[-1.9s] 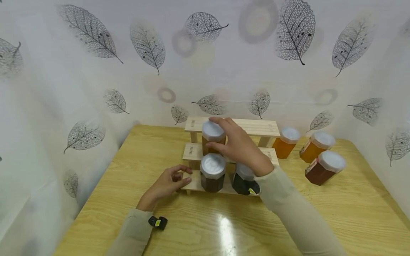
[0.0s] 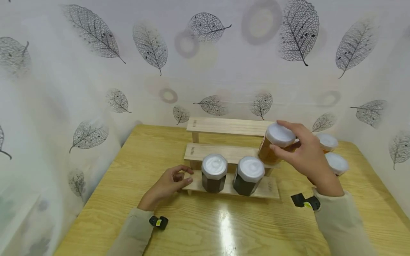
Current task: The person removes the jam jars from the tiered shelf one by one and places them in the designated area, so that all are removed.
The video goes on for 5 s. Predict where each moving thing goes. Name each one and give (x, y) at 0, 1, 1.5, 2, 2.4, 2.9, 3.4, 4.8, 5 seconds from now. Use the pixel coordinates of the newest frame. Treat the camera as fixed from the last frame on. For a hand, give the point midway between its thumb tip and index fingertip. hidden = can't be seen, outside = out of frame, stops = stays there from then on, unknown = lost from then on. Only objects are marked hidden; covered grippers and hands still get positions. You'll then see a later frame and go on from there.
amber jam jar with white lid: (275, 144) (304, 148) (297, 154) (294, 160) (292, 161) (294, 161) stops
right hand: (275, 135) (305, 137) (297, 145) (294, 151) (293, 153) (294, 154) (300, 154) (249, 170) (243, 172)

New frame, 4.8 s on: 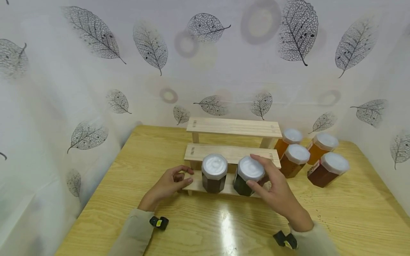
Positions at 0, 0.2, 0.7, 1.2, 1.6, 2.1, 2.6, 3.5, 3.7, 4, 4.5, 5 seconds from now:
dark green jam jar with white lid: (249, 176) (248, 175) (248, 175) (262, 173) (279, 174) (305, 178) (321, 186) (337, 196) stops
right hand: (249, 170) (243, 172) (243, 170) (258, 167) (276, 165) (302, 170) (320, 179) (337, 187) (338, 186) (338, 187) (336, 184) (341, 178)

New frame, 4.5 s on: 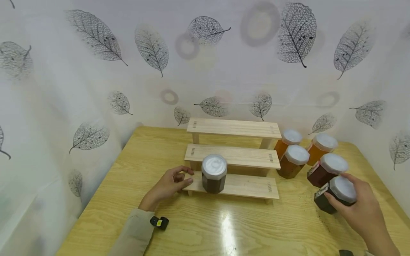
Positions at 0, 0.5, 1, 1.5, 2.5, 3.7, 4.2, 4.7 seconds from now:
dark red jam jar with white lid: (214, 174) (214, 174) (214, 174) (214, 174) (214, 174) (215, 174) (228, 175) (257, 176)
right hand: (336, 184) (340, 178) (327, 173) (284, 165) (234, 167) (207, 169) (221, 169) (252, 167)

